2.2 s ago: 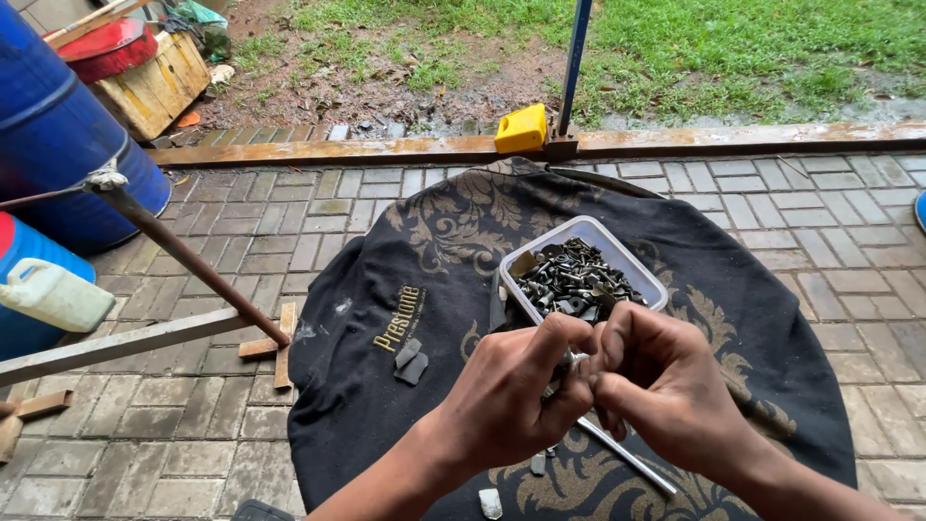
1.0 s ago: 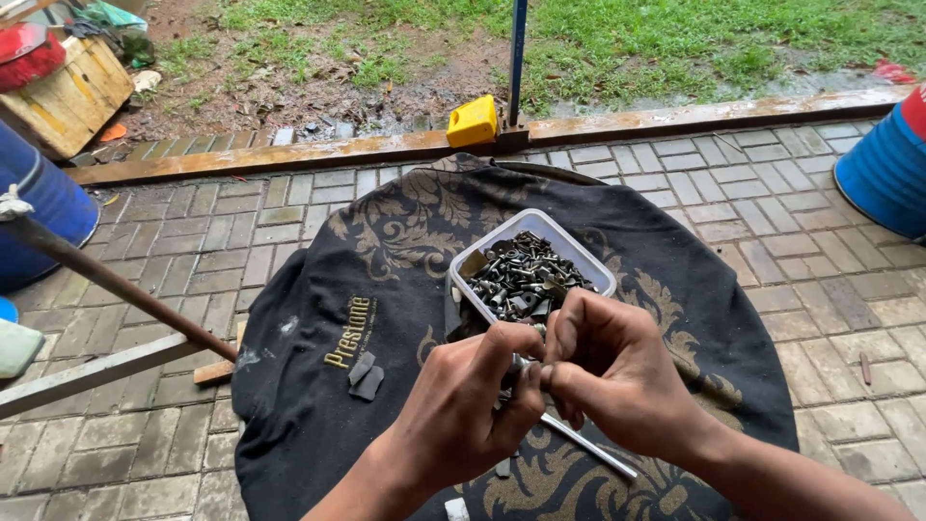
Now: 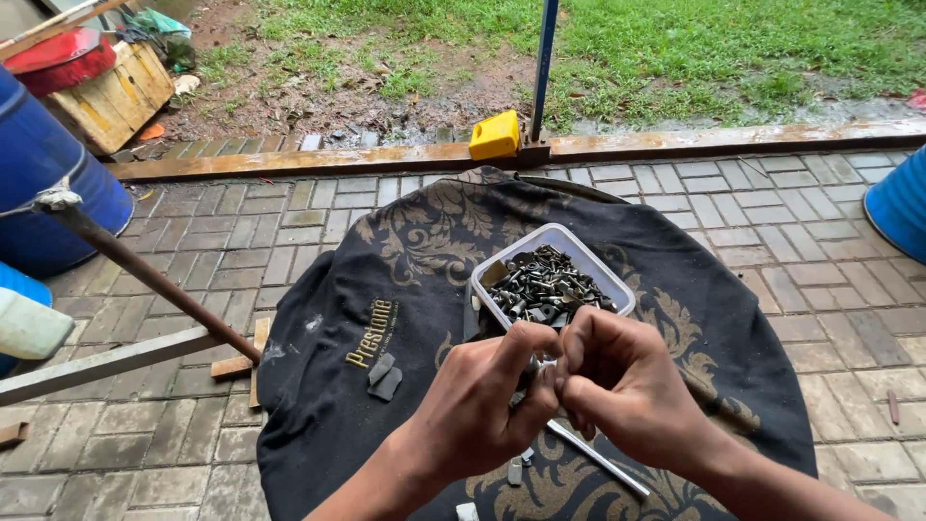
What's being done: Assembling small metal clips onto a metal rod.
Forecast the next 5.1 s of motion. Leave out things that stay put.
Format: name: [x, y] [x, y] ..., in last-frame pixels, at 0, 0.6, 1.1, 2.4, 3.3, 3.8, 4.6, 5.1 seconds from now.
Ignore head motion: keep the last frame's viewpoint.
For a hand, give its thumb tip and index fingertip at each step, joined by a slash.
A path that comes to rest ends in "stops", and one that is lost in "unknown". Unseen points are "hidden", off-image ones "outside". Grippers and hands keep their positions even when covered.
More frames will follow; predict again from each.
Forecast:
short cylindrical metal rod: [534, 372] [541, 371] [537, 365] [545, 354] [535, 354] [540, 356] [536, 354] [532, 351]
left hand: [544, 378]/[547, 357] [549, 385]/[550, 357] [546, 371]/[547, 352] [535, 371]/[549, 342] [538, 369]/[553, 336] [541, 369]/[553, 336] [541, 367]/[552, 333] [538, 362]/[546, 330]
right hand: [560, 387]/[574, 374] [553, 370]/[578, 360] [559, 381]/[576, 366] [565, 352]/[587, 347] [560, 359]/[583, 354] [558, 372]/[581, 367] [553, 377]/[570, 369] [551, 366]/[575, 357]

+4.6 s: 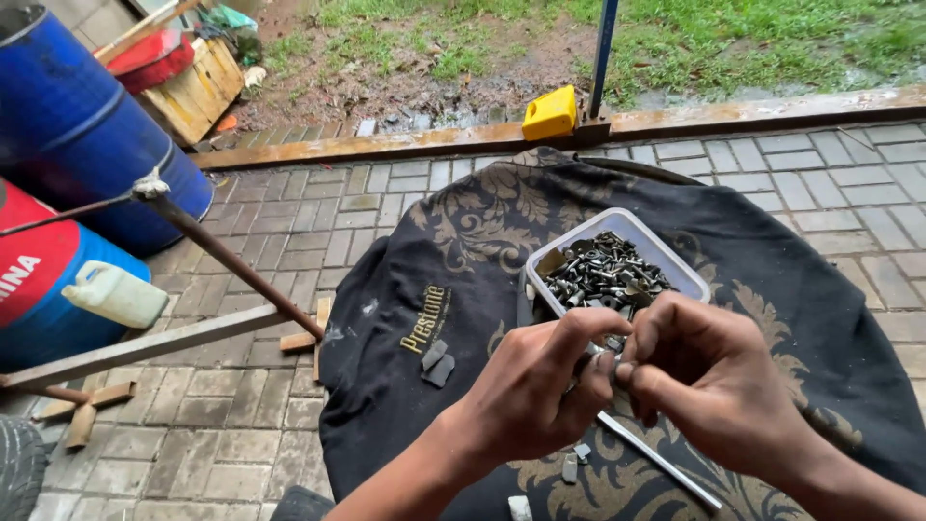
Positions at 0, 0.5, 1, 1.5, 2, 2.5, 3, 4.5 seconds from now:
short cylindrical metal rod: [600, 349] [596, 346] [591, 326] [584, 310] [582, 305] [583, 320] [578, 337] [577, 355]
small flat dark gray piece: hidden [617, 352] [606, 336] hidden hidden hidden [594, 344] [599, 352]
left hand: [605, 363]/[619, 328] [602, 358]/[612, 324] [595, 337]/[617, 299] [587, 313]/[617, 281] [582, 305]/[613, 270] [572, 325]/[615, 272] [573, 350]/[601, 305] [583, 361]/[589, 339]
right hand: [617, 374]/[637, 366] [616, 363]/[644, 354] [608, 349]/[612, 340] [612, 325]/[599, 305] [609, 305]/[596, 287] [605, 322]/[596, 317] [597, 344]/[590, 344] [602, 356]/[610, 352]

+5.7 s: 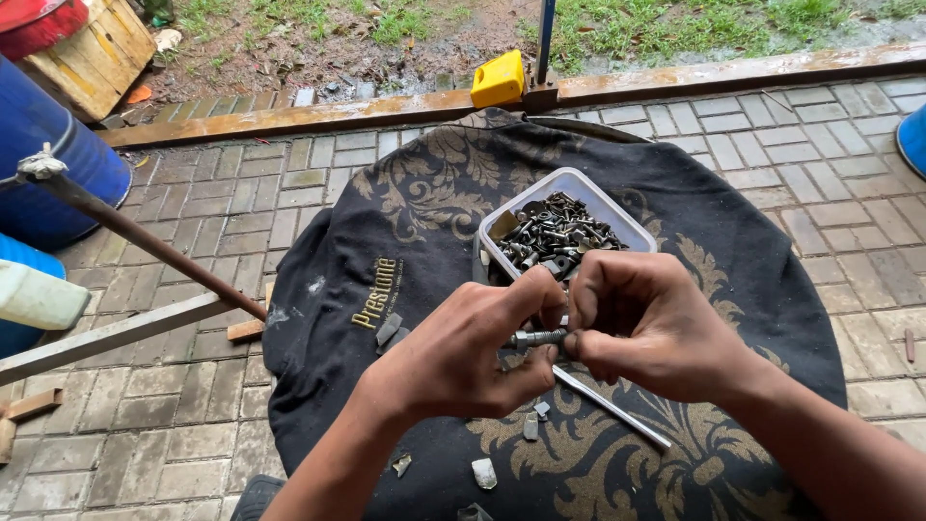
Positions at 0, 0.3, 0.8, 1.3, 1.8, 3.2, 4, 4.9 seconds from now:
short cylindrical metal rod: [537, 339] [529, 336] [553, 333] [559, 306] [546, 293] [553, 294] stops
small flat dark gray piece: [566, 337] [572, 326] [577, 307] [576, 300] [576, 282] [567, 294] [566, 288] [565, 300]
left hand: [548, 353]/[559, 322] [546, 352]/[543, 326] [558, 359]/[547, 323] [556, 333]/[568, 292] [555, 318]/[564, 267] [568, 318]/[546, 287] [566, 314]/[548, 294] [561, 316]/[549, 295]
right hand: [565, 350]/[581, 342] [567, 326]/[597, 314] [590, 328]/[585, 300] [584, 325]/[588, 312] [578, 303]/[583, 293] [569, 320]/[573, 307] [565, 309]/[569, 296] [569, 333]/[565, 321]

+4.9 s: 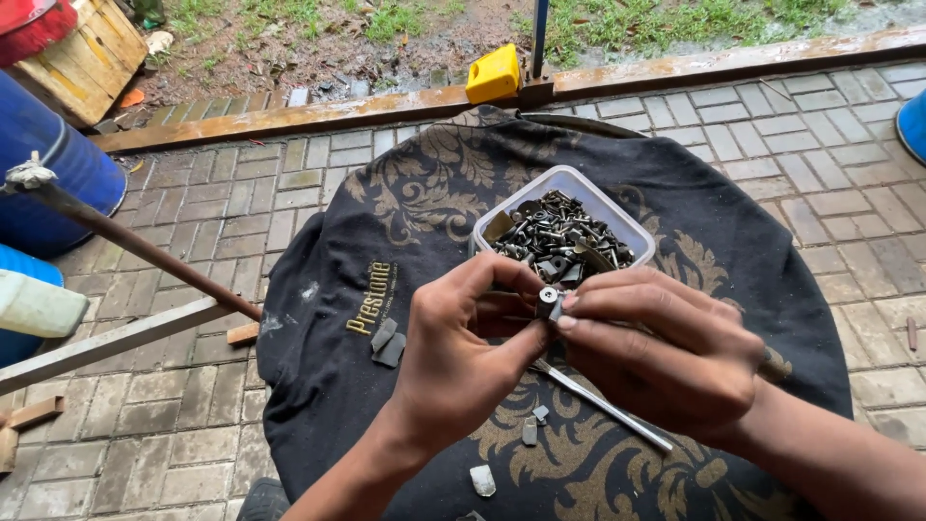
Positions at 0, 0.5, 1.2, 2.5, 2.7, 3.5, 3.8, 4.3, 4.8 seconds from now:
short cylindrical metal rod: [547, 302] [547, 299] [549, 302] [562, 308] [567, 311] [571, 312] [568, 316] [569, 308] [569, 305]
small flat dark gray piece: [558, 307] [562, 301] [598, 276] [576, 314] [581, 310] [586, 312] [581, 326] [582, 313] [583, 308]
left hand: [557, 322]/[543, 300] [558, 312]/[541, 299] [579, 333]/[545, 294] [567, 322]/[558, 301] [572, 325]/[560, 307] [576, 327]/[567, 310] [569, 328]/[564, 307] [570, 329]/[565, 302] [570, 326]/[568, 294]
right hand: [564, 341]/[560, 328] [566, 329]/[562, 312] [602, 293]/[628, 281] [578, 316]/[575, 308] [581, 311]/[588, 291] [585, 309]/[605, 301] [578, 325]/[599, 316] [584, 314]/[598, 309] [586, 303]/[603, 295]

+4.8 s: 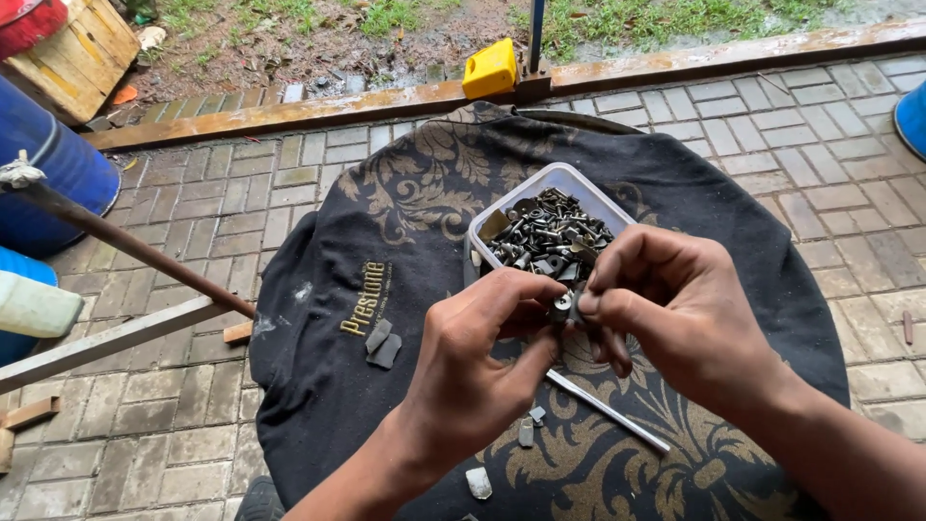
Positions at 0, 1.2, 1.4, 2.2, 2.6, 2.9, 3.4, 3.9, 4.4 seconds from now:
left hand: [563, 329]/[561, 296] [558, 325]/[577, 270] [562, 324]/[574, 270] [562, 328]/[566, 296] [573, 329]/[564, 299] [567, 329]/[562, 295] [569, 330]/[560, 299] [566, 330]/[564, 300] [573, 329]/[568, 302]

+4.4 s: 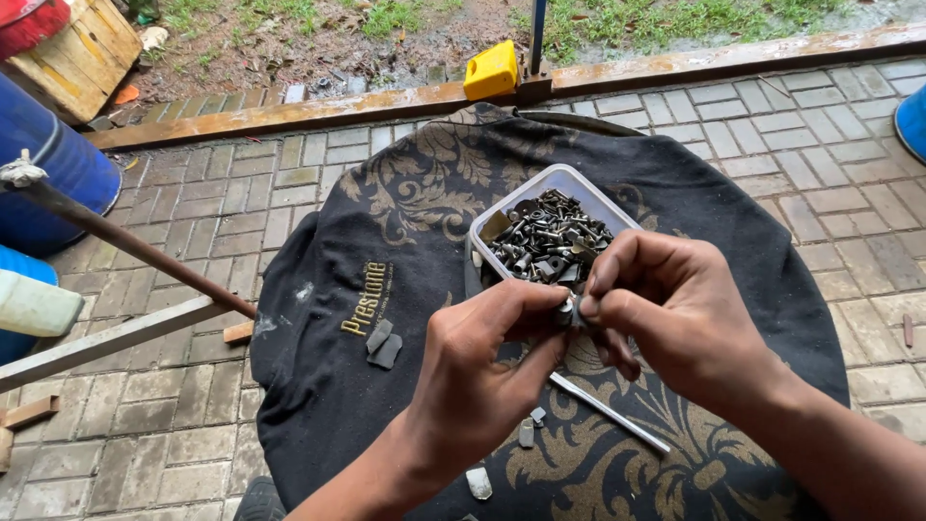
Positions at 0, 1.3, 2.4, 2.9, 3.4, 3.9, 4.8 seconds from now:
short cylindrical metal rod: [564, 311] [560, 311] [576, 320] [576, 327] [566, 316] [564, 317] [525, 304]
small flat dark gray piece: [577, 311] [571, 316] [605, 280] [606, 302] [588, 288] [581, 293] [574, 272]
left hand: [574, 329]/[569, 302] [560, 325]/[564, 302] [590, 350]/[584, 300] [585, 352]/[588, 302] [578, 339]/[577, 295] [572, 338]/[580, 294] [529, 315]/[544, 265]
right hand: [584, 307]/[599, 299] [574, 316]/[592, 308] [610, 286]/[623, 275] [605, 326]/[614, 286] [597, 319]/[583, 294] [577, 312]/[579, 308] [573, 290]/[586, 277]

